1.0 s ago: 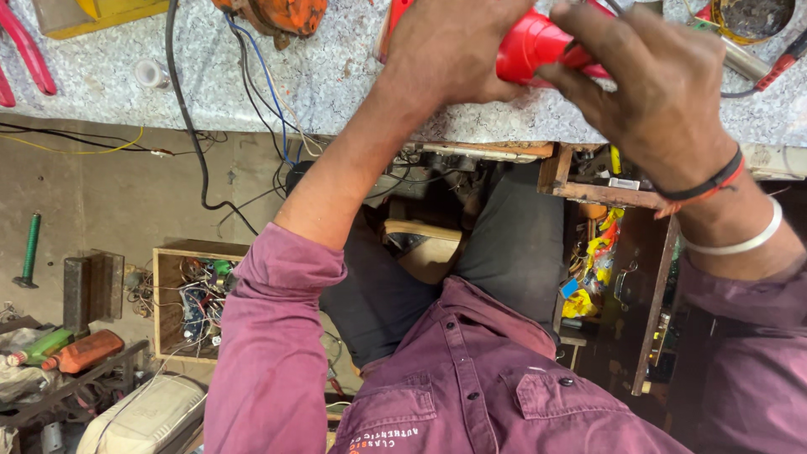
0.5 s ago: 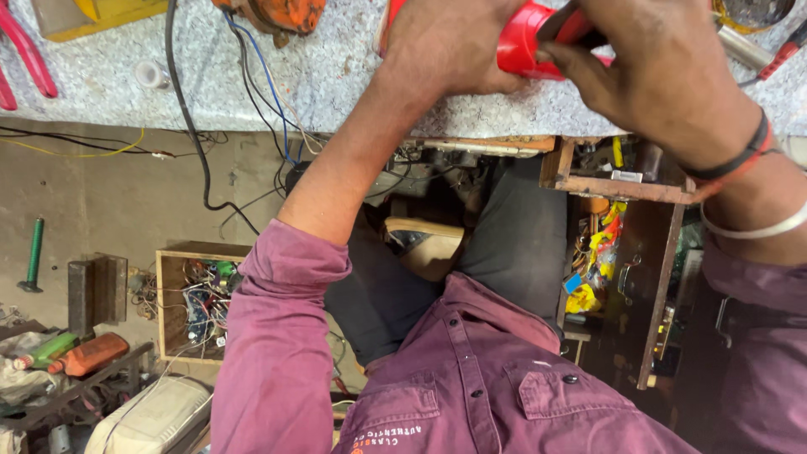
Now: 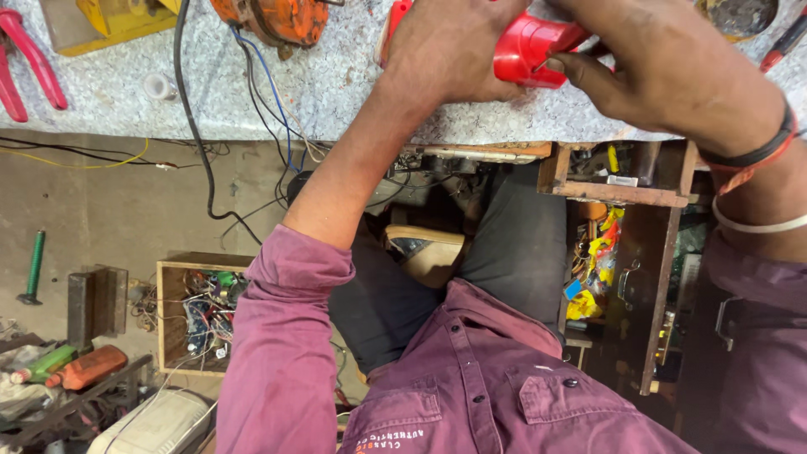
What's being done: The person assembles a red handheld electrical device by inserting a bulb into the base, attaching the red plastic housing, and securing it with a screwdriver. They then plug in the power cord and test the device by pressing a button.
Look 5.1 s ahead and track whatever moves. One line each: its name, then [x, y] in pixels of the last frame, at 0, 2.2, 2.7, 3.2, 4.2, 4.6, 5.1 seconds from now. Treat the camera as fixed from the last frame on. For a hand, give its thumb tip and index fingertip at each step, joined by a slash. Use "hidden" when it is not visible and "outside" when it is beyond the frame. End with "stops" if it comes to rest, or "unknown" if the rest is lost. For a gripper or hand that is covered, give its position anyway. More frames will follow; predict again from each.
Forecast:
red-handled screwdriver: [570, 40] [563, 41] [569, 32] [562, 40] [549, 39] stops
right hand: [554, 63]/[553, 10] [554, 68]/[544, 13] [548, 65]/outside [547, 65]/outside [560, 63]/[527, 8] [558, 56]/outside [552, 66]/outside

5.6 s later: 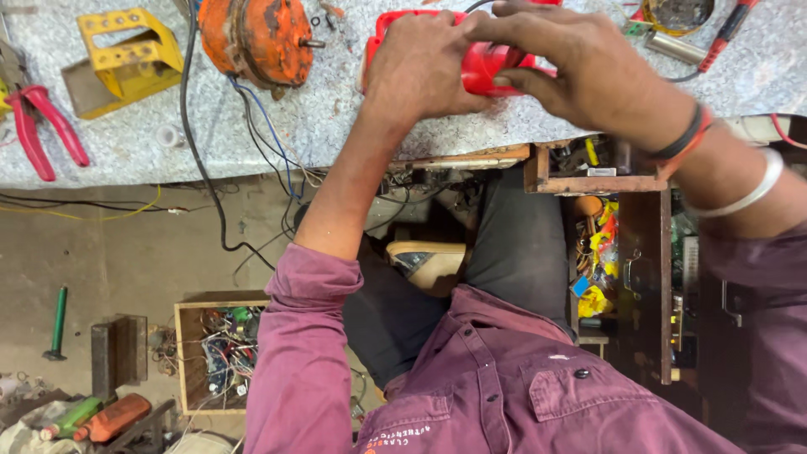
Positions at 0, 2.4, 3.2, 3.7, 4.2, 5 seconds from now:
red plastic torch housing: [449, 61] hidden [451, 97] [447, 90] [448, 69] [452, 62]
red-handled screwdriver: [513, 59] [530, 59] [564, 99] [527, 80] [513, 9] outside
right hand: [508, 75]/[482, 22] [511, 76]/[527, 65] [542, 101]/[607, 35] [519, 86]/[522, 16] [504, 35]/outside [489, 17]/outside

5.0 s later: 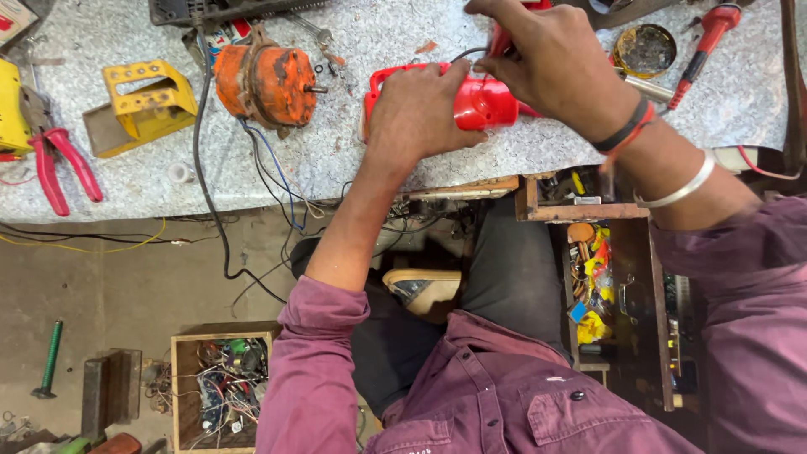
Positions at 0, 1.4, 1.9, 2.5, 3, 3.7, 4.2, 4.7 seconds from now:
red plastic torch housing: [444, 103] [444, 100] [443, 101] [442, 102] [437, 105] [446, 118] [452, 118] [455, 118]
red-handled screwdriver: [499, 44] [487, 48] [485, 47] [483, 52] [493, 76] [519, 140] [515, 125] [517, 124]
left hand: [481, 145]/[459, 67] [482, 144]/[459, 66] [481, 144]/[457, 70] [480, 146]/[457, 67] [485, 134]/[454, 53] [464, 138]/[440, 91] [473, 129]/[466, 106] [475, 133]/[468, 106]
right hand: [475, 67]/[472, 8] [494, 66]/[465, 28] [487, 66]/[458, 33] [487, 70]/[446, 2] [482, 84]/[503, 62] [509, 137]/[521, 128] [513, 123]/[515, 119] [521, 114]/[521, 126]

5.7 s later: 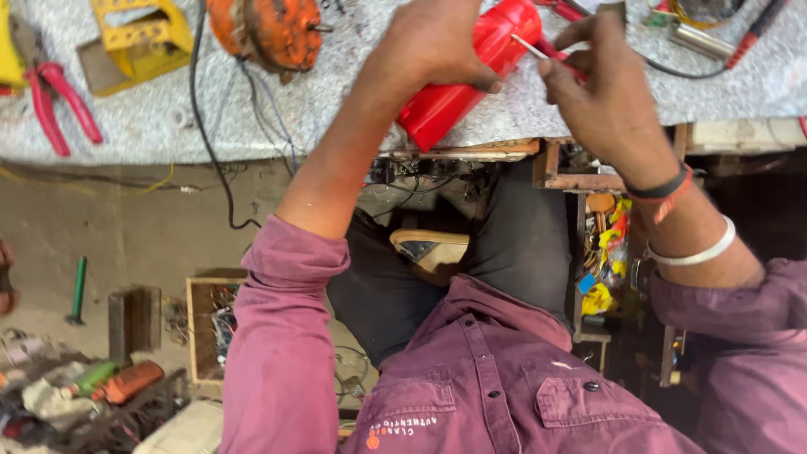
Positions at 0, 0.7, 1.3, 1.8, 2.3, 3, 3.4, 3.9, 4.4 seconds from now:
red-handled screwdriver: [552, 57] [571, 50] [610, 40] [600, 93] [398, 288] [416, 295] [414, 294] [413, 292] hidden
left hand: [490, 86]/[473, 13] [424, 47]/[420, 13] [424, 43]/[425, 20] [446, 115]/[435, 100] [387, 262]/[399, 270] [418, 292]/[420, 285] [415, 295]/[418, 287] [412, 295]/[417, 285] [423, 259]/[411, 252]
right hand: [548, 64]/[564, 49] [558, 46]/[579, 40] [600, 40]/[617, 35] [584, 88]/[603, 88] [436, 234]/[434, 234] [478, 220]/[481, 218] [469, 213]/[473, 212] [454, 210]/[458, 208] [453, 209]/[455, 202]

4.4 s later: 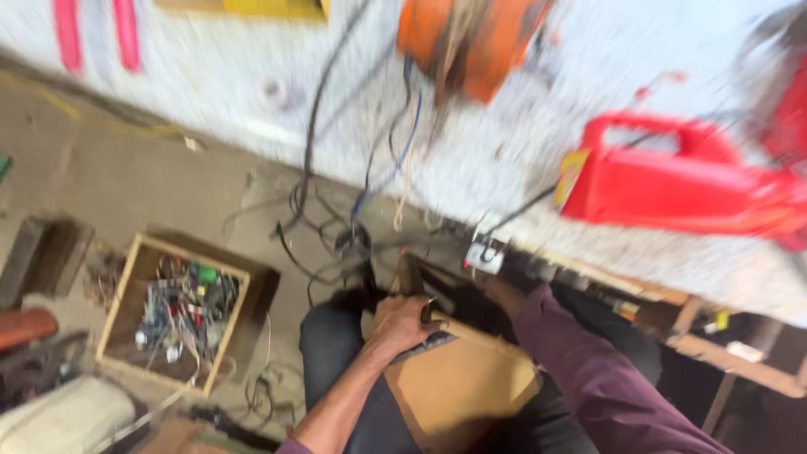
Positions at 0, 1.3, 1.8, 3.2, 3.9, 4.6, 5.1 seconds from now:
red plastic torch housing: [675, 183] [675, 183] [675, 183] [675, 183] [615, 187] [614, 188] [623, 183]
red-handled screwdriver: hidden [508, 299] [499, 222] [758, 109] [768, 97] [736, 91] [724, 78]
left hand: [445, 322]/[430, 307] [550, 296]/[527, 278] [548, 215]/[518, 166] [642, 100]/[646, 58] [599, 119]/[607, 114] [601, 120]/[607, 116] [601, 114]/[610, 109]
right hand: [476, 268]/[480, 261] [736, 269]/[734, 251] [652, 108]/[653, 96] [787, 130]/outside [723, 102]/outside [689, 96]/[780, 33] [680, 95]/[744, 1]

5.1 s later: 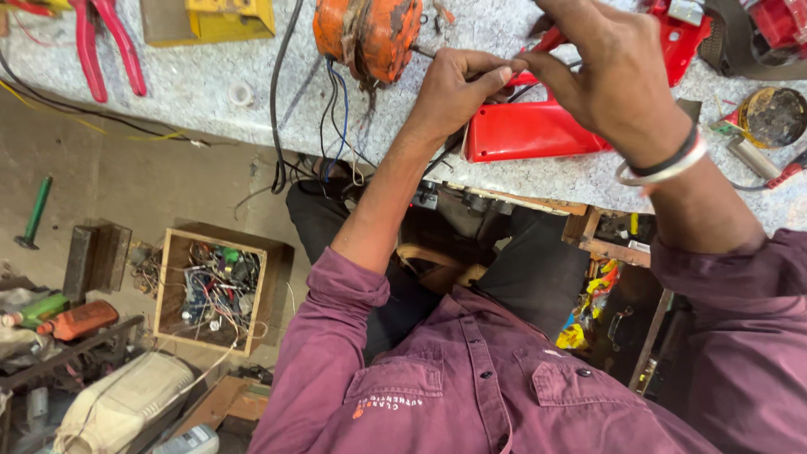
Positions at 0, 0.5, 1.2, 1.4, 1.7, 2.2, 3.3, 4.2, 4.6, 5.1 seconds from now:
red plastic torch housing: [540, 126] [540, 124] [559, 90] [568, 100] [580, 97] [583, 98] stops
red-handled screwdriver: [547, 42] [547, 41] [587, 106] [584, 148] [580, 148] [578, 150] [589, 157] [586, 154] [602, 162] [589, 163]
left hand: [509, 72]/[519, 66] [505, 71]/[514, 67] [517, 71]/[514, 43] [535, 99]/[533, 65] [548, 117]/[547, 78] [546, 120]/[545, 82] [550, 127]/[547, 84] [552, 133]/[549, 91] stops
right hand: [528, 57]/outside [521, 56]/outside [571, 111]/[590, 96] [572, 147]/[591, 139] [587, 140]/[578, 156] [575, 154]/[577, 137] [581, 149]/[583, 149] [576, 163]/[584, 148] [582, 167]/[584, 148] [593, 142]/[565, 151]

